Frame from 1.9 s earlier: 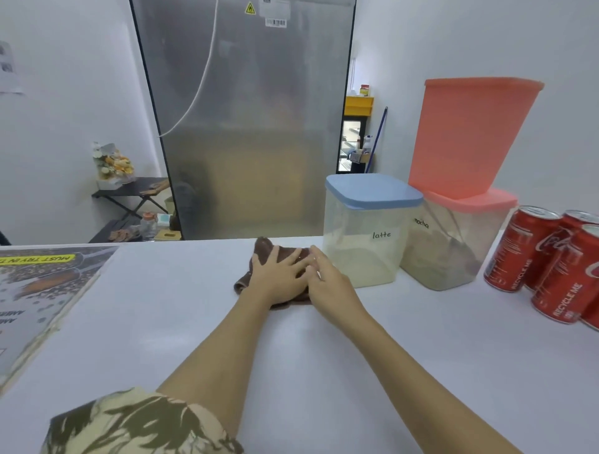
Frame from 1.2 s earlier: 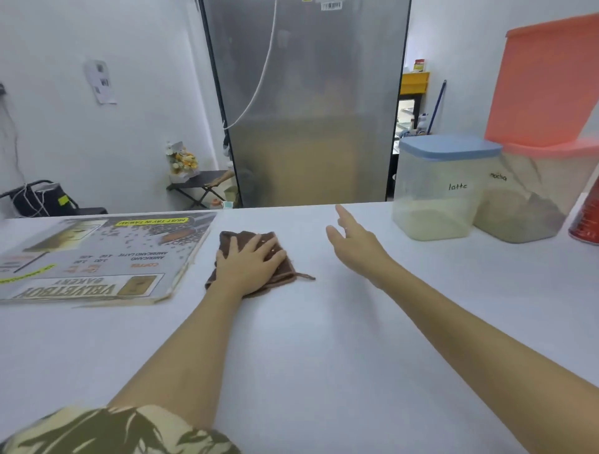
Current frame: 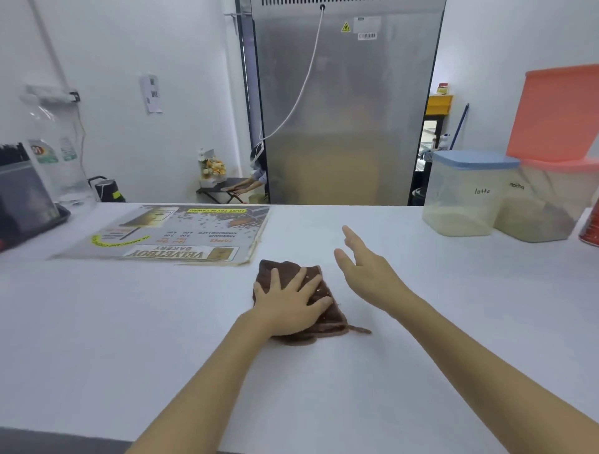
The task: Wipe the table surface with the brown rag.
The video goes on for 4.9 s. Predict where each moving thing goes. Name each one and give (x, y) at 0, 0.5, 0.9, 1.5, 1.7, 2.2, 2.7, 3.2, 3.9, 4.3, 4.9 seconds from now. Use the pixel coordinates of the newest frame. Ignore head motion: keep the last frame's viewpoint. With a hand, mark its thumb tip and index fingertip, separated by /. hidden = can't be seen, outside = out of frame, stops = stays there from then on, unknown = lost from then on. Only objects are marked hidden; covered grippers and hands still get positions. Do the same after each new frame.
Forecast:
brown rag: (297, 301) (267, 327) (235, 327) (196, 391) (210, 353) (172, 363) (158, 390) (251, 295) (242, 300) (209, 394) (346, 378)
left hand: (327, 295)/(320, 271) (196, 272)/(199, 263) (151, 271)/(159, 265) (145, 269)/(153, 260) (139, 281)/(149, 271) (110, 281)/(123, 271) (97, 282)/(109, 274) (147, 252)/(156, 250) (140, 242)/(166, 247) (137, 256)/(163, 255) (209, 253)/(229, 254)
right hand: (338, 248)/(341, 223) (209, 343)/(218, 310) (177, 341)/(181, 314) (139, 424)/(135, 358) (159, 356)/(169, 307) (115, 369)/(136, 317) (99, 417)/(98, 360) (217, 292)/(225, 265) (211, 299)/(213, 279) (161, 431)/(156, 376) (336, 382)/(319, 321)

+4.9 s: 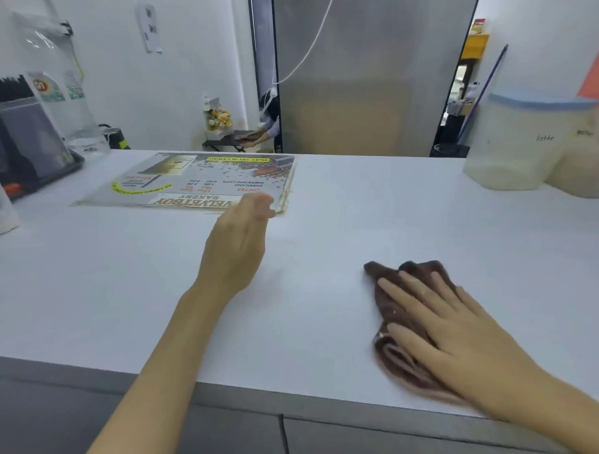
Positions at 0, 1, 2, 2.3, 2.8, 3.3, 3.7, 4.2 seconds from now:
brown rag: (419, 328) (551, 358) (567, 308) (501, 251) (435, 245) (410, 225) (331, 230) (314, 196)
left hand: (259, 195)/(275, 200) (499, 191)/(481, 204) (519, 206)/(497, 196) (491, 198)/(470, 192) (395, 165)/(382, 167) (341, 170)/(334, 174) (295, 164)/(288, 168) (288, 165)/(278, 173)
right hand: (416, 331)/(379, 271) (536, 364)/(493, 300) (545, 309)/(506, 262) (460, 246)/(457, 221) (402, 235)/(404, 214) (382, 217)/(384, 198) (306, 228)/(301, 205) (298, 189)/(296, 178)

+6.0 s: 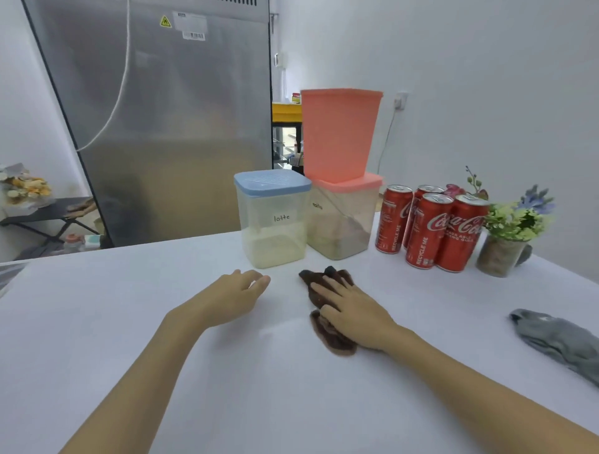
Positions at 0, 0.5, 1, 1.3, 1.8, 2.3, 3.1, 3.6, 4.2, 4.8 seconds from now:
brown rag: (331, 309) (406, 341) (491, 386) (460, 362) outside outside (320, 348) (251, 450) outside (287, 429)
left hand: (266, 275)/(268, 276) (340, 288)/(334, 288) (389, 332)/(381, 326) (378, 348)/(371, 340) (337, 352)/(326, 326) (235, 385)/(237, 352) (225, 334)/(223, 310) (227, 333)/(217, 306) (243, 425)/(229, 412) (265, 386)/(262, 371)
right hand: (322, 299)/(310, 275) (389, 343)/(374, 310) (469, 388)/(451, 344) (427, 357)/(417, 321) outside/(341, 423) outside (279, 358)/(281, 316) outside/(175, 437) (271, 393)/(268, 381) (337, 325)/(314, 304)

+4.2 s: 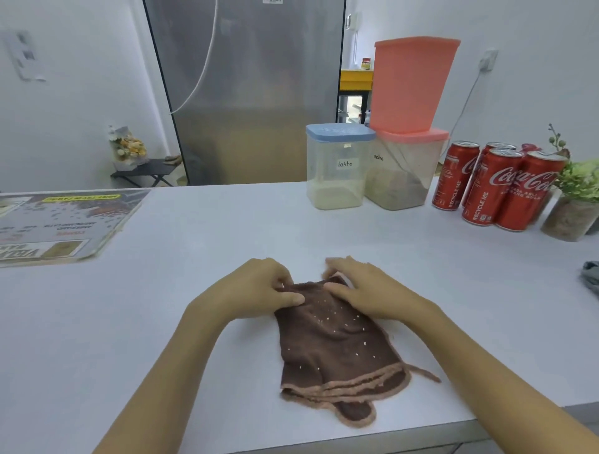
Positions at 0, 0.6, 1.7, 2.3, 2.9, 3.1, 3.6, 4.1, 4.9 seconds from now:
brown rag: (337, 348) (342, 278) (328, 241) (318, 232) (317, 305) (314, 305) (314, 308) (320, 313) (320, 313)
left hand: (306, 293)/(295, 289) (329, 245)/(325, 249) (307, 177)/(295, 172) (328, 167)/(350, 160) (286, 239)/(281, 214) (287, 265)/(305, 249) (287, 271)/(303, 253) (289, 271)/(291, 250) (288, 271)/(293, 251)
right hand: (326, 283)/(324, 279) (386, 212)/(369, 203) (359, 187)/(366, 179) (342, 222)/(351, 199) (336, 233)/(347, 209) (283, 303)/(291, 261) (289, 341)/(280, 295) (335, 251)/(316, 266) (368, 248)/(330, 257)

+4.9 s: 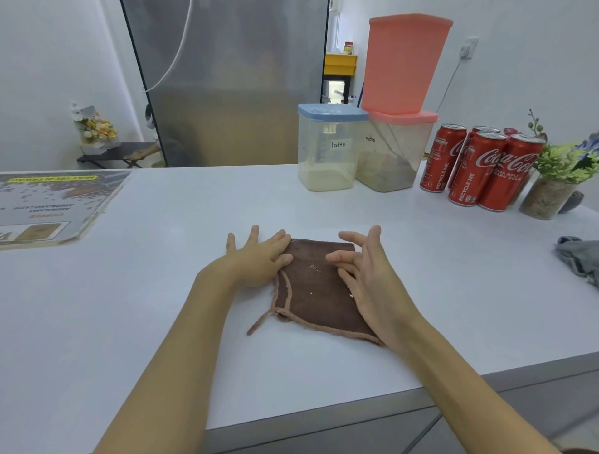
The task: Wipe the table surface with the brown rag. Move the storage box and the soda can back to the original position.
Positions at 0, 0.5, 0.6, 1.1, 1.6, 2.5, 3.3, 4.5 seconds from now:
brown rag: (326, 288) (326, 288) (318, 286) (341, 303) (444, 292) (547, 270) (477, 233) (477, 233)
clear latte container with blue lid: (330, 147) (330, 147) (330, 147) (330, 147) (330, 147) (330, 147) (330, 147) (269, 148)
left hand: (287, 250)/(290, 231) (284, 242)/(281, 226) (273, 235)/(269, 218) (272, 237)/(266, 212) (385, 248)/(379, 223) (431, 233)/(416, 216) (325, 165)/(323, 149) (253, 114)/(257, 103)
right hand: (371, 223)/(331, 234) (301, 203)/(317, 201) (279, 253)/(296, 226) (294, 296)/(293, 260) (403, 283)/(390, 252) (503, 254)/(484, 230) (365, 152)/(351, 140) (288, 134)/(302, 101)

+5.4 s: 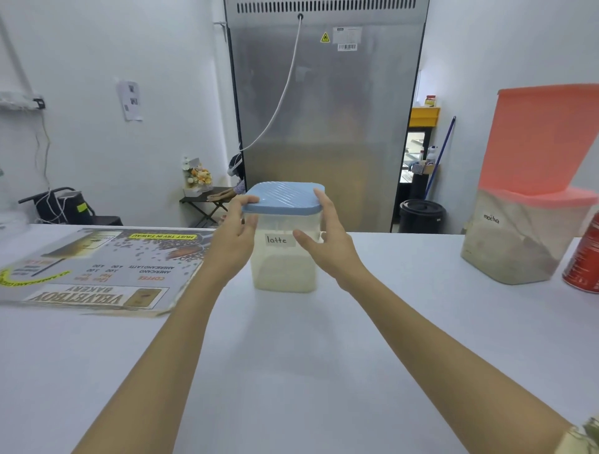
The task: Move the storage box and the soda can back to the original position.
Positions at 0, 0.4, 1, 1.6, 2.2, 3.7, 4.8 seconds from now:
tall salmon-pink container: (541, 139) (541, 139) (541, 139) (524, 132) (297, 128) (280, 149) (280, 149)
clear mocha container with pink lid: (522, 236) (522, 236) (522, 236) (522, 236) (522, 236) (529, 233) (412, 239)
left hand: (255, 215)/(262, 197) (341, 194)/(357, 160) (578, 165)/(506, 134) (513, 183)/(468, 121) (291, 174)/(253, 115) (531, 219)/(531, 178) (430, 212)/(389, 181)
right hand: (295, 228)/(318, 185) (401, 214)/(433, 168) (574, 155)/outside (517, 161)/(562, 133) (324, 158)/(349, 113) (571, 194)/outside (458, 196)/(461, 187)

